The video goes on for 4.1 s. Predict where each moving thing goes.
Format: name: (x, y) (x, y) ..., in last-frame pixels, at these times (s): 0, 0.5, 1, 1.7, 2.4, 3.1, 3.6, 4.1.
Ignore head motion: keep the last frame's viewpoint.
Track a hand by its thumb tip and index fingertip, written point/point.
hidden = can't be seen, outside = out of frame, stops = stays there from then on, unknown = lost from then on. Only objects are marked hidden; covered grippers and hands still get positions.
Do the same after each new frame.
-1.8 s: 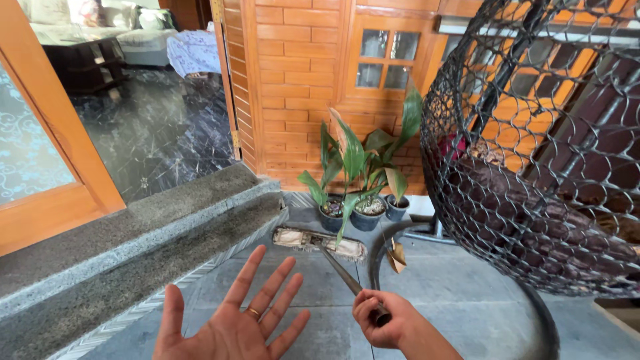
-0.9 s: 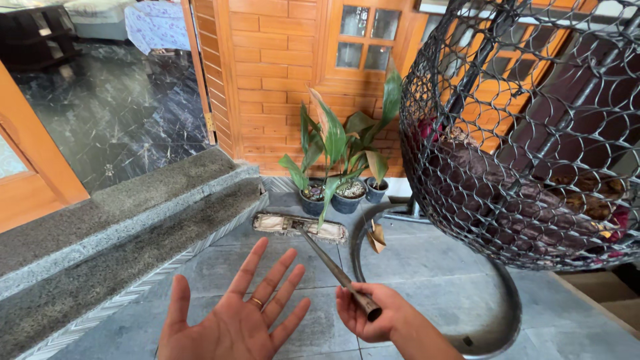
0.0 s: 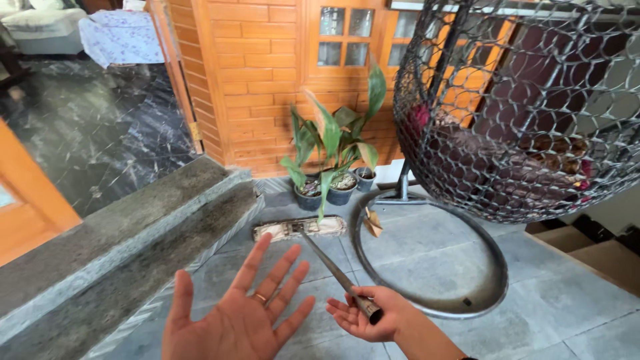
flat mop with metal handle: (320, 254) (293, 280) (308, 349) outside hidden hidden hidden hidden
left hand: (178, 264)/(272, 237) outside/(136, 324) outside unknown
right hand: (354, 289)/(350, 295) (328, 335)/(322, 344) outside outside unknown

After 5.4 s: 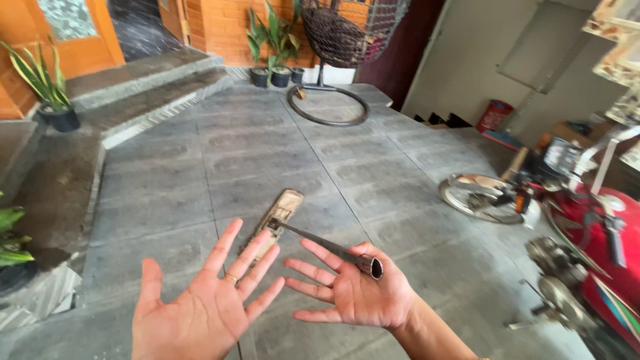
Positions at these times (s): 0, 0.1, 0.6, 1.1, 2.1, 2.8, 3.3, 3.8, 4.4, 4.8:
flat mop with metal handle: (302, 234) (314, 253) (317, 318) outside (164, 337) (231, 179) (260, 151) (274, 112) (290, 91) (307, 83)
left hand: (141, 248)/(247, 222) (153, 275)/(261, 243) outside outside outside outside/(55, 158) (65, 97)/(119, 88) (132, 59)/(167, 54) (182, 26)/(207, 22) (223, 26)/(244, 25)
right hand: (351, 249)/(300, 242) (367, 270)/(313, 263) (367, 357)/(343, 354) outside outside (233, 209)/(233, 215) (266, 167)/(265, 169) (278, 125)/(276, 125) (295, 105)/(292, 104) (305, 97)/(301, 97)

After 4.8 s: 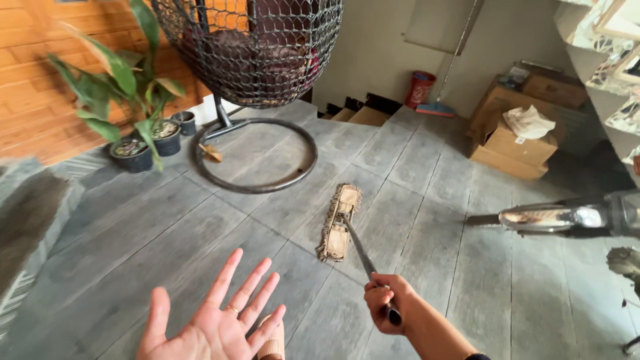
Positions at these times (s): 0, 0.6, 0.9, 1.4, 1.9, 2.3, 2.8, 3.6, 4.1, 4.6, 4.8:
flat mop with metal handle: (355, 240) (344, 158) (339, 137) (349, 113) (354, 93) (360, 67) (365, 65) (368, 82) (371, 96) (350, 96) (339, 104)
left hand: (154, 284)/(244, 254) (217, 107)/(267, 98) (231, 94)/(276, 88) (264, 73)/(300, 66) (293, 52)/(324, 47) (318, 37)/(347, 35) (327, 28)/(354, 28) (331, 31)/(361, 30) (316, 46)/(350, 43) (277, 50)/(315, 46) (254, 53)/(294, 50)
right hand: (373, 274)/(376, 285) (356, 181)/(357, 186) (354, 161)/(354, 165) (364, 129)/(364, 132) (367, 111)/(367, 113) (374, 81)/(373, 85) (374, 81)/(374, 86) (382, 109)/(385, 113) (388, 124)/(389, 129) (370, 124)/(368, 130) (357, 135)/(354, 142)

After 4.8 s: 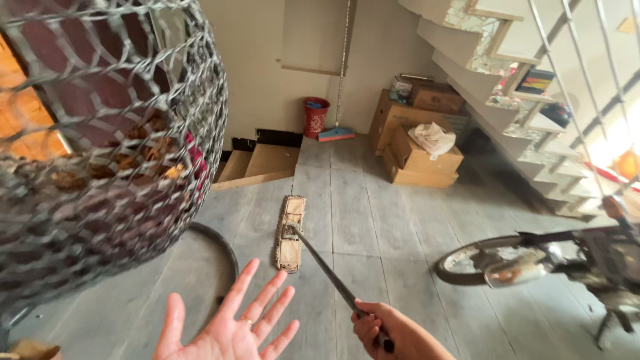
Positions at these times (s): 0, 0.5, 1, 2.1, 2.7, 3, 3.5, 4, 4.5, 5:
flat mop with metal handle: (313, 253) (293, 339) outside hidden outside outside outside outside (276, 265) (306, 210)
left hand: (171, 289)/(259, 264) outside outside unknown
right hand: (363, 301)/(365, 315) outside outside unknown

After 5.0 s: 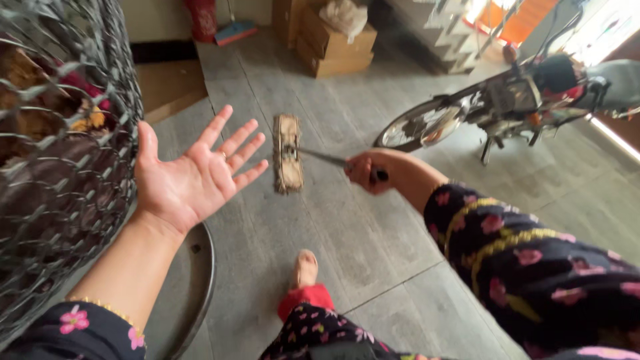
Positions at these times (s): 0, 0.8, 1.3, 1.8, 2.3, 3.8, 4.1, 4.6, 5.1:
flat mop with metal handle: (313, 154) (297, 113) (287, 104) (294, 95) (298, 79) (286, 58) (290, 63) (299, 77) (314, 120)
left hand: (137, 120)/(232, 105) (155, 67)/(223, 46) (134, 68)/(201, 46) (165, 58)/(218, 41) (181, 50)/(228, 37) (151, 12)/(205, 4) (160, 5)/outside (162, 27)/(220, 11) (156, 85)/(226, 64)
right hand: (344, 161)/(351, 168) (319, 143)/(328, 149) (319, 131)/(327, 135) (317, 113)/(325, 116) (302, 100)/(310, 101) (308, 93)/(309, 100) (309, 97)/(310, 104) (322, 107)/(324, 114) (340, 160)/(342, 170)

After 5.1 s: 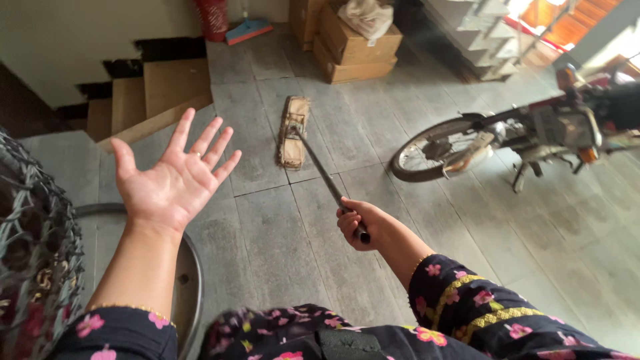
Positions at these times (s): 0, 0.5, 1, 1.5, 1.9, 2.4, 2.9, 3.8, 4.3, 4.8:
flat mop with metal handle: (311, 154) (313, 194) (310, 267) (325, 352) outside outside outside outside outside outside
left hand: (107, 140)/(192, 108) (78, 202)/(177, 167) (35, 308)/(161, 273) outside outside outside unknown
right hand: (342, 198)/(344, 211) (350, 240)/(351, 256) (352, 326)/(350, 350) outside outside outside outside unknown

